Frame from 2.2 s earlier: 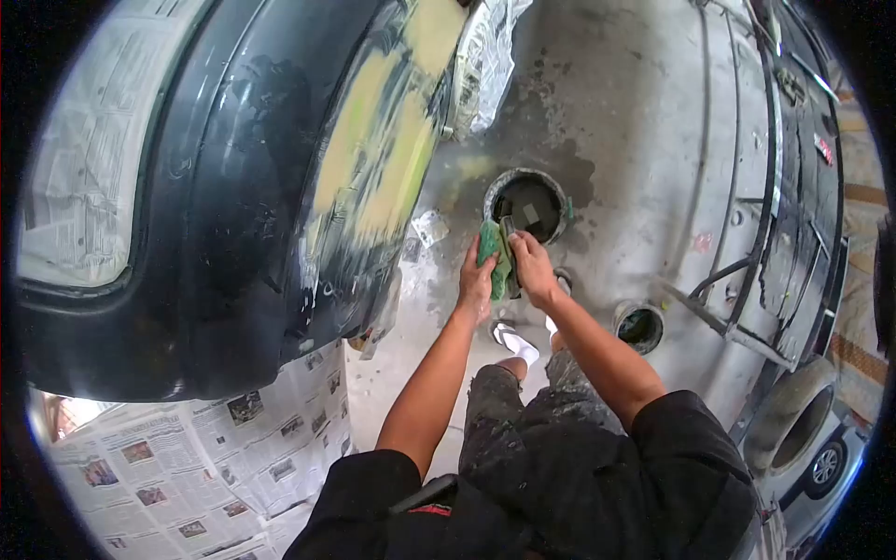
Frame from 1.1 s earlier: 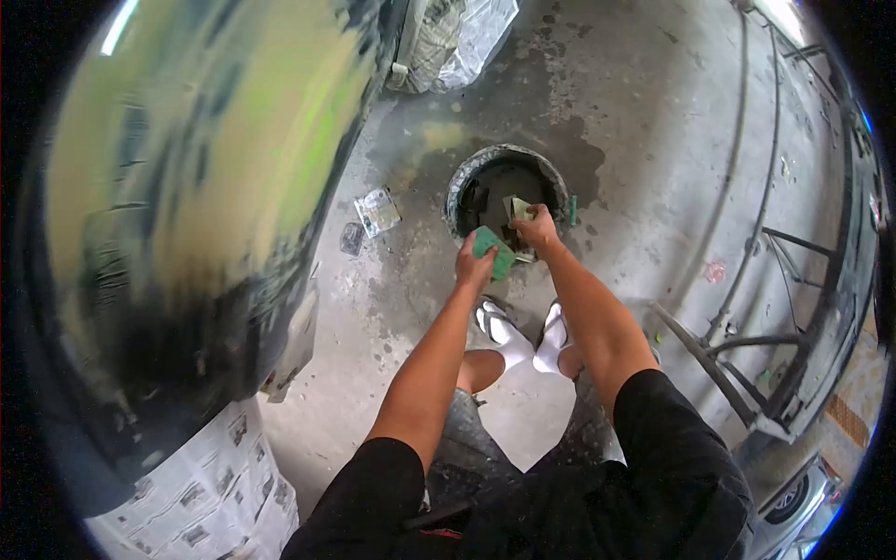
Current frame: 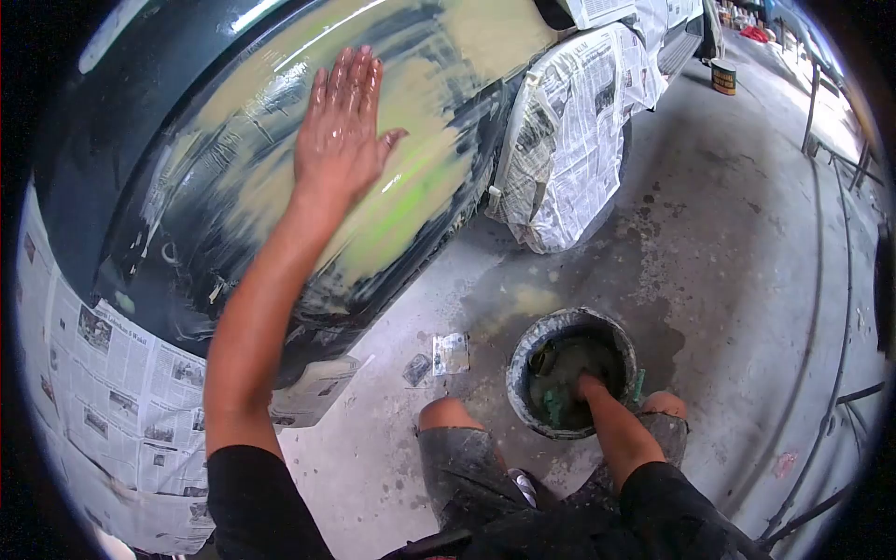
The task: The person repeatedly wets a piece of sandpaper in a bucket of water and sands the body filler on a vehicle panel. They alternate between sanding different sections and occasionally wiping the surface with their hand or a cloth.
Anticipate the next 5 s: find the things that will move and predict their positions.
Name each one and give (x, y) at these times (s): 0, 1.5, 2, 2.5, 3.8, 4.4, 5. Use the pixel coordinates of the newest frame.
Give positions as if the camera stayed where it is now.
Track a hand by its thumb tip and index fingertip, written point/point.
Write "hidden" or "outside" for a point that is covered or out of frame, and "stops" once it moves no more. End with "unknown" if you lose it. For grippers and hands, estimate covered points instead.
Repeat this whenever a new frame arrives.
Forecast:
dark sandpaper sheet: hidden (339, 95) (328, 108) (319, 124) (385, 16) outside (381, 7)
left hand: (399, 128)/(381, 59) (216, 311)/(185, 271) (211, 311)/(187, 275) unknown
right hand: (567, 394)/(578, 377) (329, 128)/(334, 86) (328, 142)/(319, 105) (331, 163)/(320, 125) (386, 47)/(391, 14) (410, 18)/outside (373, 31)/outside

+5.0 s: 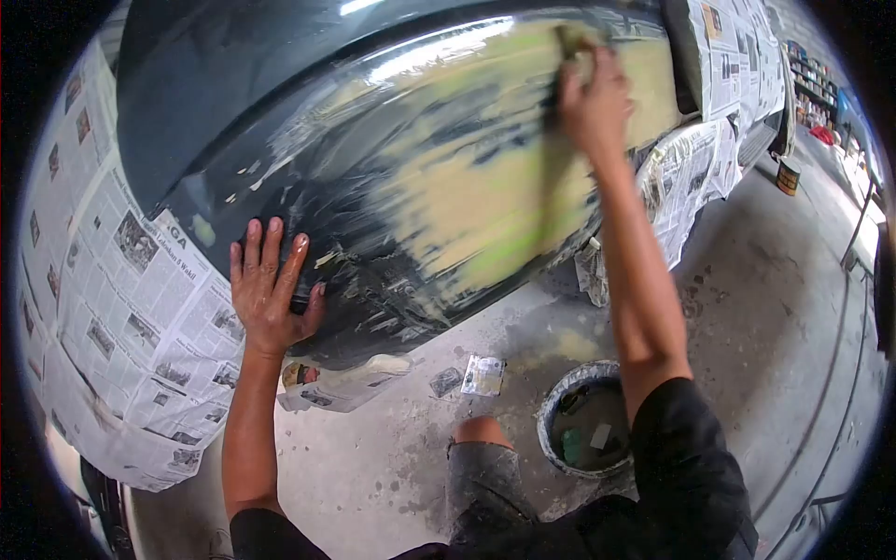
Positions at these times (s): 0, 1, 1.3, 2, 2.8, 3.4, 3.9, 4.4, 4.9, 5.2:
dark sandpaper sheet: (578, 49) (608, 49) (574, 72) (664, 45) (653, 109) (657, 103) (660, 66) (615, 65) (600, 62) (541, 84)
right hand: (566, 68)/(583, 40) (598, 61)/(610, 48) (566, 104)/(582, 70) (654, 48)/(676, 44) (641, 104)/(660, 120) (663, 83)/(674, 105) (648, 65)/(673, 67) (592, 93)/(619, 65) (588, 92)/(607, 61) (527, 126)/(532, 92)

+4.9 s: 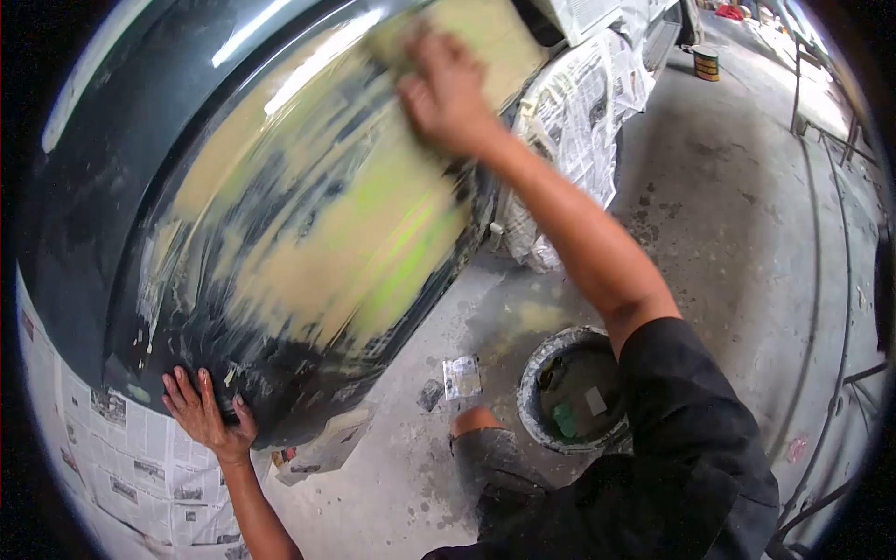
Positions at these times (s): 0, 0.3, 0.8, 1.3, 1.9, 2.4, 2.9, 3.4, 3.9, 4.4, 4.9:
dark sandpaper sheet: (400, 45) (334, 113) (387, 87) (359, 105) (261, 261) (271, 257) (442, 100) (412, 103) (286, 160) (213, 194) (389, 22)
left hand: (228, 395)/(197, 365) (228, 393)/(199, 365) (227, 391)/(197, 366) (231, 392)/(186, 371) (230, 391)/(183, 372) (242, 402)/(177, 371) (242, 411)/(175, 373) (236, 408)/(175, 374) (238, 409)/(175, 375) (234, 404)/(177, 374) (234, 402)/(179, 376)
right hand: (401, 85)/(410, 38) (340, 166)/(328, 128) (388, 129)/(385, 91) (358, 152)/(354, 108) (299, 292)/(260, 288) (300, 295)/(266, 288) (427, 118)/(417, 81) (416, 126)/(400, 95) (315, 214)/(288, 182) (256, 236)/(208, 221) (399, 44)/(393, 3)

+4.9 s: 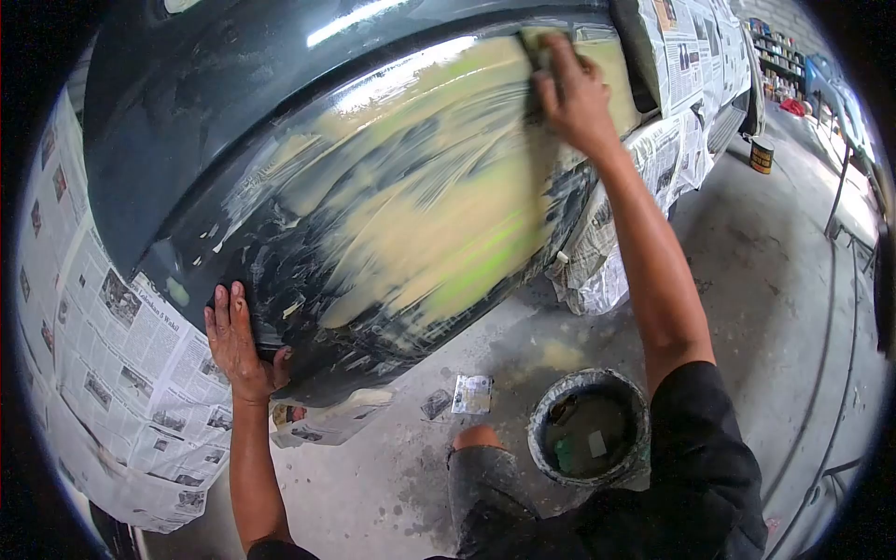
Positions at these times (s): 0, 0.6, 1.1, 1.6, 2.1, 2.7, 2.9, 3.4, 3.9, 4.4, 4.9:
dark sandpaper sheet: (543, 53) (558, 46) (480, 60) (481, 68) (455, 72) (385, 115) (297, 176) (626, 190) (587, 414) (579, 397) (454, 277)
left hand: (284, 337)/(235, 290) (285, 332)/(239, 288) (285, 332)/(239, 288) (286, 331)/(240, 290) (284, 331)/(241, 288) (283, 328)/(240, 287) (281, 333)/(236, 289) (299, 318)/(250, 269) (428, 301)/(419, 236) (433, 367)/(431, 315) (290, 327)/(269, 285)
right hand: (546, 74)/(551, 39) (550, 70)/(552, 36) (468, 96)/(461, 51) (457, 102)/(464, 54) (438, 110)/(433, 60) (366, 170)/(353, 114) (314, 236)/(274, 184) (629, 188)/(637, 154) (579, 407)/(583, 394) (568, 407)/(581, 383) (449, 310)/(449, 274)

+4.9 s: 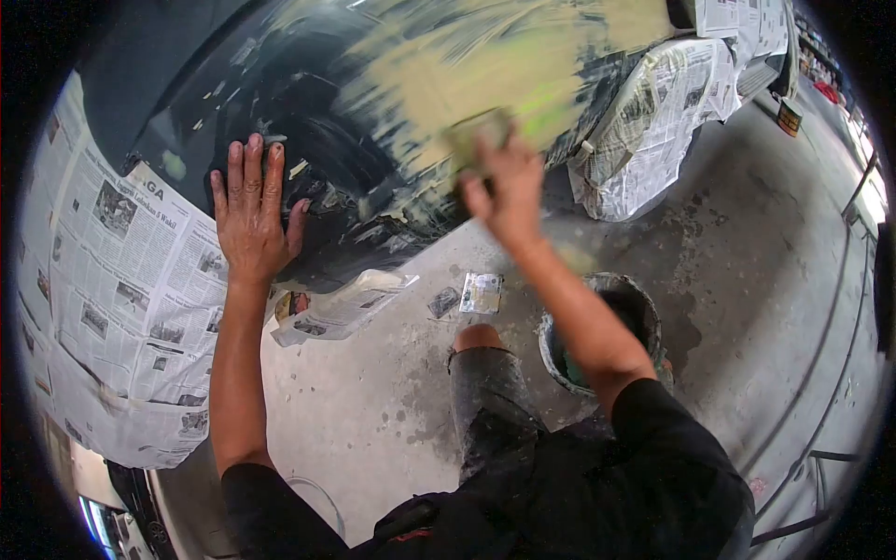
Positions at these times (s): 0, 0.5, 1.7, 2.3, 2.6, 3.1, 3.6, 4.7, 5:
dark sandpaper sheet: (479, 141) (482, 137) (607, 87) (482, 147) (429, 184) (598, 238) (595, 290) (446, 170) (420, 196)
left hand: (295, 195)/(276, 142) (295, 193)/(281, 144) (296, 191)/(276, 146) (298, 192)/(280, 147) (297, 193)/(276, 148) (392, 249)/(397, 182) (498, 200)/(493, 128) (362, 279)/(332, 233) (366, 282)/(334, 230)
right hand: (471, 178)/(475, 135) (469, 173)/(476, 132) (584, 99)/(612, 78) (473, 185)/(486, 137) (434, 219)/(427, 175) (595, 245)/(603, 213) (593, 301)/(599, 275) (484, 195)/(426, 163) (457, 216)/(404, 184)

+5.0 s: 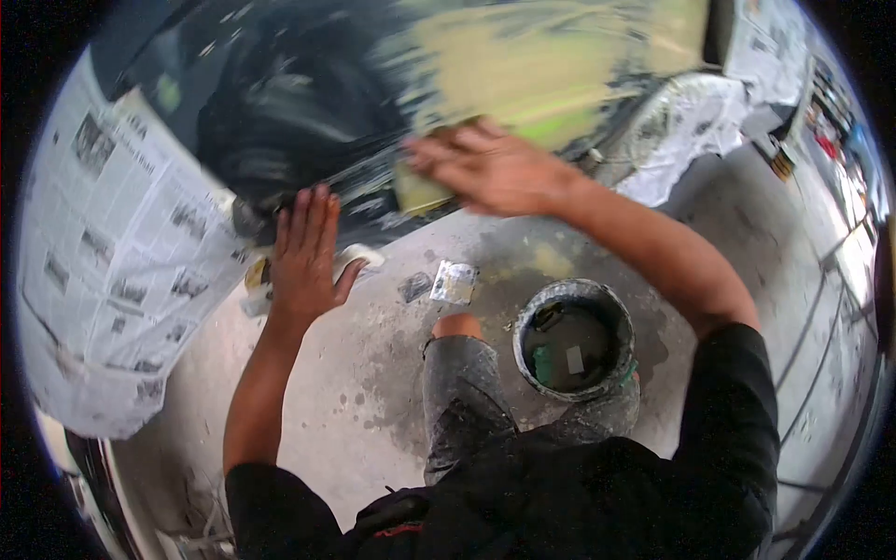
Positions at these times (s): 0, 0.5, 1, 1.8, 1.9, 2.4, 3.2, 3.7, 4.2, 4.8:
dark sandpaper sheet: (431, 174) (570, 339) (571, 338) (574, 335) (577, 328) (578, 329) (615, 284) (602, 48) (639, 46) (690, 55)
yellowish sanding block: hidden hidden hidden (567, 332) (570, 326) (550, 322) hidden hidden hidden hidden
left hand: (354, 258)/(330, 196) (498, 354)/(501, 329) (541, 369)/(542, 360) (566, 314)/(581, 328) (567, 313)/(581, 326) (558, 314)/(553, 330) (340, 154)/(335, 94) (310, 169)/(291, 114) stops
right hand: (465, 201)/(418, 158) (571, 350)/(565, 336) (566, 340)/(570, 338) (574, 344)/(572, 338) (581, 339)/(579, 338) (585, 334)/(590, 328) (619, 286)/(612, 276) (559, 54)/(610, 48) (613, 46)/(650, 53) (680, 43)/(692, 57)

